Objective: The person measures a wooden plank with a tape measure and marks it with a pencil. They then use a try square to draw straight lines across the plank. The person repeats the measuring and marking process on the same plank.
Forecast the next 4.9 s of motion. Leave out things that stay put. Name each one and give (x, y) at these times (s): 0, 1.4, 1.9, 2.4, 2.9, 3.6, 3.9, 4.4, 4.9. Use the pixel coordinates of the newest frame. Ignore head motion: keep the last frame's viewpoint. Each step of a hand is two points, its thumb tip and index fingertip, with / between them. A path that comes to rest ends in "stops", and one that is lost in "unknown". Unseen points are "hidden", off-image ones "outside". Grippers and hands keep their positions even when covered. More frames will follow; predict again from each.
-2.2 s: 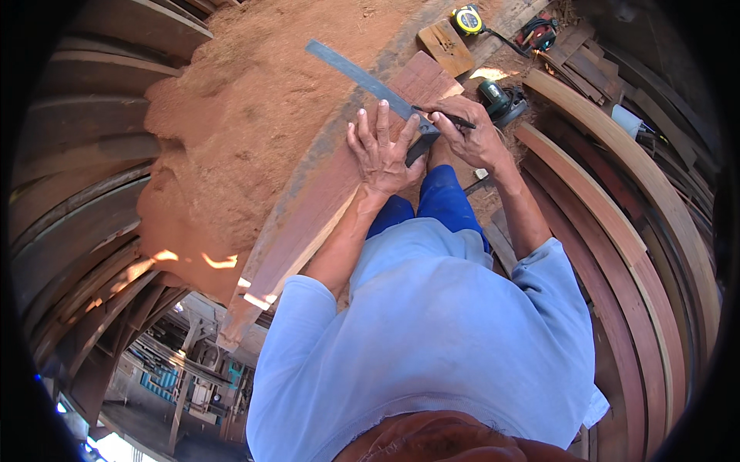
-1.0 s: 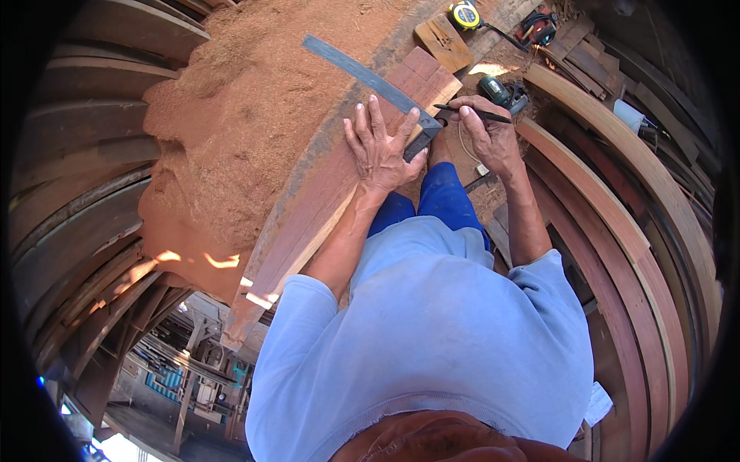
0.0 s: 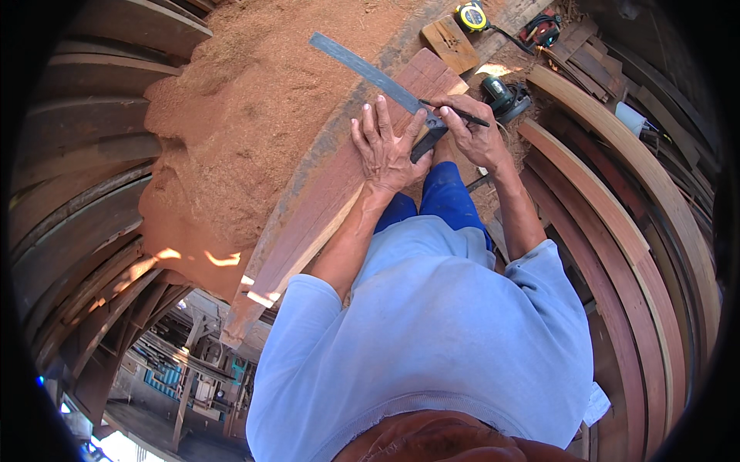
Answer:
metal try square: (382, 81) (553, 89) (473, 47) (339, 83) (283, 238) (257, 273) (261, 275) stops
black pencil: (458, 113) (571, 134) (518, 95) (358, 65) (265, 216) (245, 286) (248, 283) stops
left hand: (428, 153)/(426, 113) (383, 167)/(364, 130) (372, 178)/(364, 147) (362, 169)/(318, 139) (303, 247)/(301, 239) (286, 283)/(284, 277) stops
right hand: (444, 110)/(437, 104) (550, 125)/(539, 126) (494, 95)/(481, 112) (360, 87)/(374, 92) (273, 224)/(279, 218) (247, 285)/(245, 286) (248, 282)/(245, 283) stops

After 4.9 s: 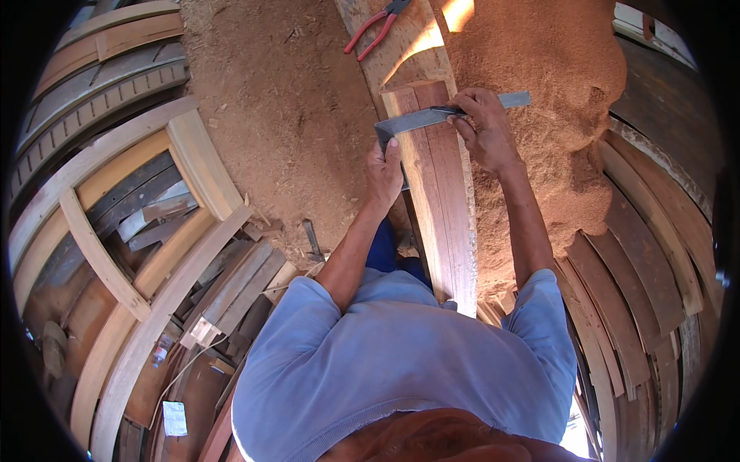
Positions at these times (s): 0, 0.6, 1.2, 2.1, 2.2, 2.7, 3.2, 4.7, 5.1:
metal try square: (428, 117) (428, 118) (427, 117) (427, 117) (427, 117) (428, 117) (427, 116) (432, 116) (436, 139)
black pencil: (447, 111) (447, 113) (447, 111) (448, 113) (448, 111) (448, 110) (448, 110) (491, 91) (457, 127)
left hand: (392, 139)/(403, 135) (391, 143)/(402, 137) (387, 139)/(402, 133) (387, 140)/(400, 133) (388, 140)/(401, 131) (392, 141)/(398, 127) (392, 141)/(402, 132) (389, 139)/(399, 132) (396, 162)/(405, 152)
right hand: (454, 118)/(453, 103) (453, 121)/(453, 108) (452, 118)/(452, 106) (455, 122)/(453, 105) (455, 121)/(453, 105) (454, 117)/(454, 106) (455, 115)/(455, 106) (476, 92)/(477, 91) (465, 132)/(464, 120)

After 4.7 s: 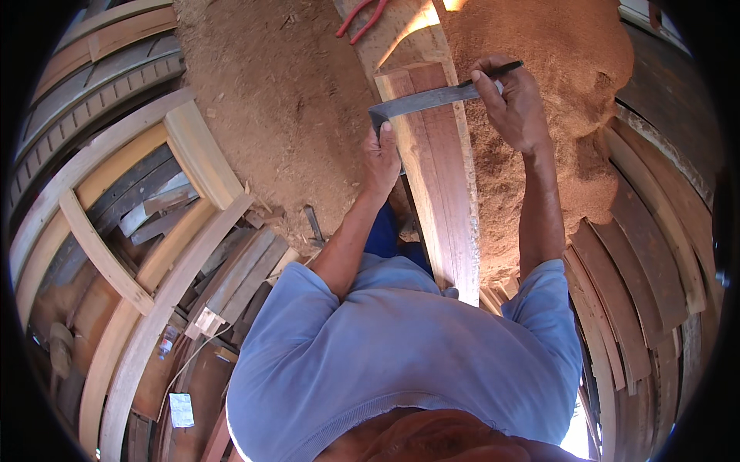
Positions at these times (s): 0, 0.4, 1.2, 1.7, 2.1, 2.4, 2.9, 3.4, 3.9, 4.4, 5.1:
metal try square: (430, 99) (435, 123) (432, 123) (431, 124) (430, 124) (433, 122) (435, 121) (433, 122) (412, 131) (420, 128) (433, 123)
black pencil: (491, 73) (456, 110) (454, 119) (454, 119) (454, 118) (471, 107) (504, 103) (462, 106) (433, 127) (439, 118) (471, 108)
left hand: (386, 124)/(396, 116) (394, 147)/(403, 137) stops
right hand: (476, 74)/(477, 72) (465, 116)/(463, 103) (460, 124)/(458, 111) (460, 121)/(458, 111) (460, 121)/(458, 111) (467, 112)/(469, 101) (496, 100)/(486, 96) (449, 109)/(443, 103) (425, 128)/(422, 120) (426, 121)/(427, 116) (457, 111)/(455, 108)

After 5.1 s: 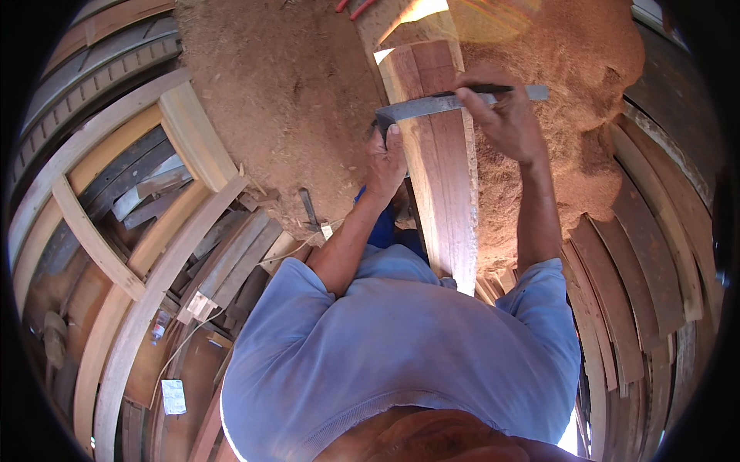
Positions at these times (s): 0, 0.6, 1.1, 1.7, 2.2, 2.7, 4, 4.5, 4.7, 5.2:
metal try square: (435, 105) (434, 111) (433, 111) (432, 111) (435, 109) (434, 111) (447, 108) (475, 259) (505, 279) (471, 279)
black pencil: (476, 89) (459, 109) (456, 107) (457, 105) (502, 84) (467, 99) (514, 149) (495, 244) (493, 280) (454, 273)
left hand: (394, 127)/(403, 123) (396, 134)/(405, 127) (396, 133)/(406, 128) (396, 133)/(405, 125) (396, 133)/(405, 128) (395, 132)/(406, 128) (406, 140)/(408, 137) (457, 265)/(466, 249) (440, 276)/(453, 262) (437, 265)/(459, 245)
right hand: (462, 91)/(459, 89) (466, 117)/(461, 101) (462, 113)/(460, 100) (462, 111)/(459, 99) (476, 93)/(476, 87) (449, 104)/(450, 97) (497, 154)/(492, 152) (482, 244)/(479, 245) (483, 279)/(481, 281) (446, 273)/(452, 269)

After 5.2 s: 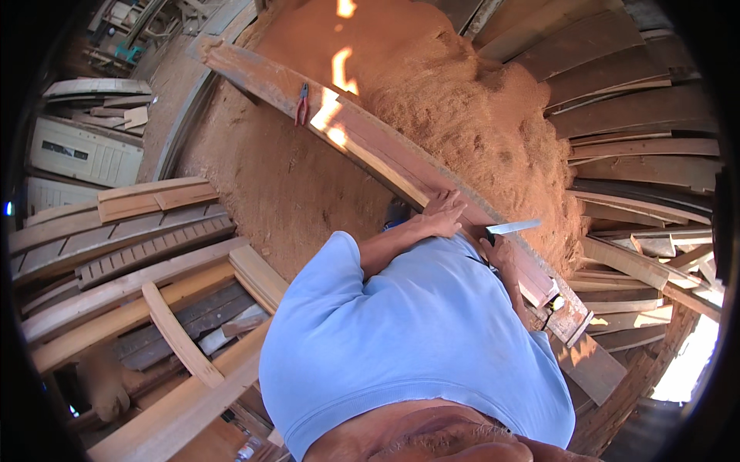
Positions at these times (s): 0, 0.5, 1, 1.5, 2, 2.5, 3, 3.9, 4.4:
metal try square: (506, 229) (514, 239) (512, 239) (514, 241) (527, 216) (574, 301) (549, 318) hidden hidden
black pencil: (489, 237) (491, 238) (489, 239) (483, 237) (501, 215) hidden hidden hidden hidden
reddish wooden plank with pencil marks: (437, 187) (429, 182) (426, 192) (437, 204) (453, 191) (447, 190) (435, 203) (436, 197) (436, 197)
reddish wooden plank with pale edge: hidden hidden hidden hidden (454, 220) (454, 220) (454, 220) (426, 215) (415, 216)
left hand: (456, 227)/(460, 203) (436, 204)/(445, 176) (441, 204)/(446, 181) (438, 203)/(444, 180) (454, 177)/(460, 166) (459, 172)/(455, 168) (444, 181)/(445, 172) (368, 157)/(344, 162) (362, 172)/(348, 167)
right hand: (479, 238)/(488, 237) (481, 236)/(492, 234) (478, 236)/(487, 237) (477, 238)/(484, 246) (495, 215)/(501, 222) (559, 282)/(555, 295) (539, 299)/(538, 314) (531, 296)/(526, 312) (533, 311)/(527, 311)

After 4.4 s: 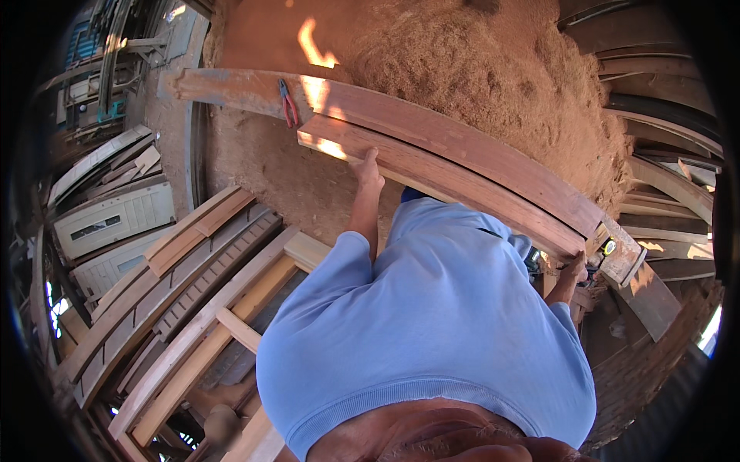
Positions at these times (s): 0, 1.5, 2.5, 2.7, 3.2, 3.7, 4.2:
metal try square: hidden (605, 238) (622, 248) (625, 234) (622, 252) (624, 249) (629, 253)
reddish wooden plank with pale edge: (445, 177) (483, 158) (512, 172) (508, 171) stops
left hand: (375, 149)/(360, 145) (350, 88)/(321, 113) (497, 182)/(507, 156) stops
right hand: (586, 252)/(581, 249) (604, 221)/(593, 237) (605, 234)/(609, 243) (604, 219)/(606, 228) (605, 236)/(607, 244) (597, 241)/(604, 251) (600, 233)/(605, 248)

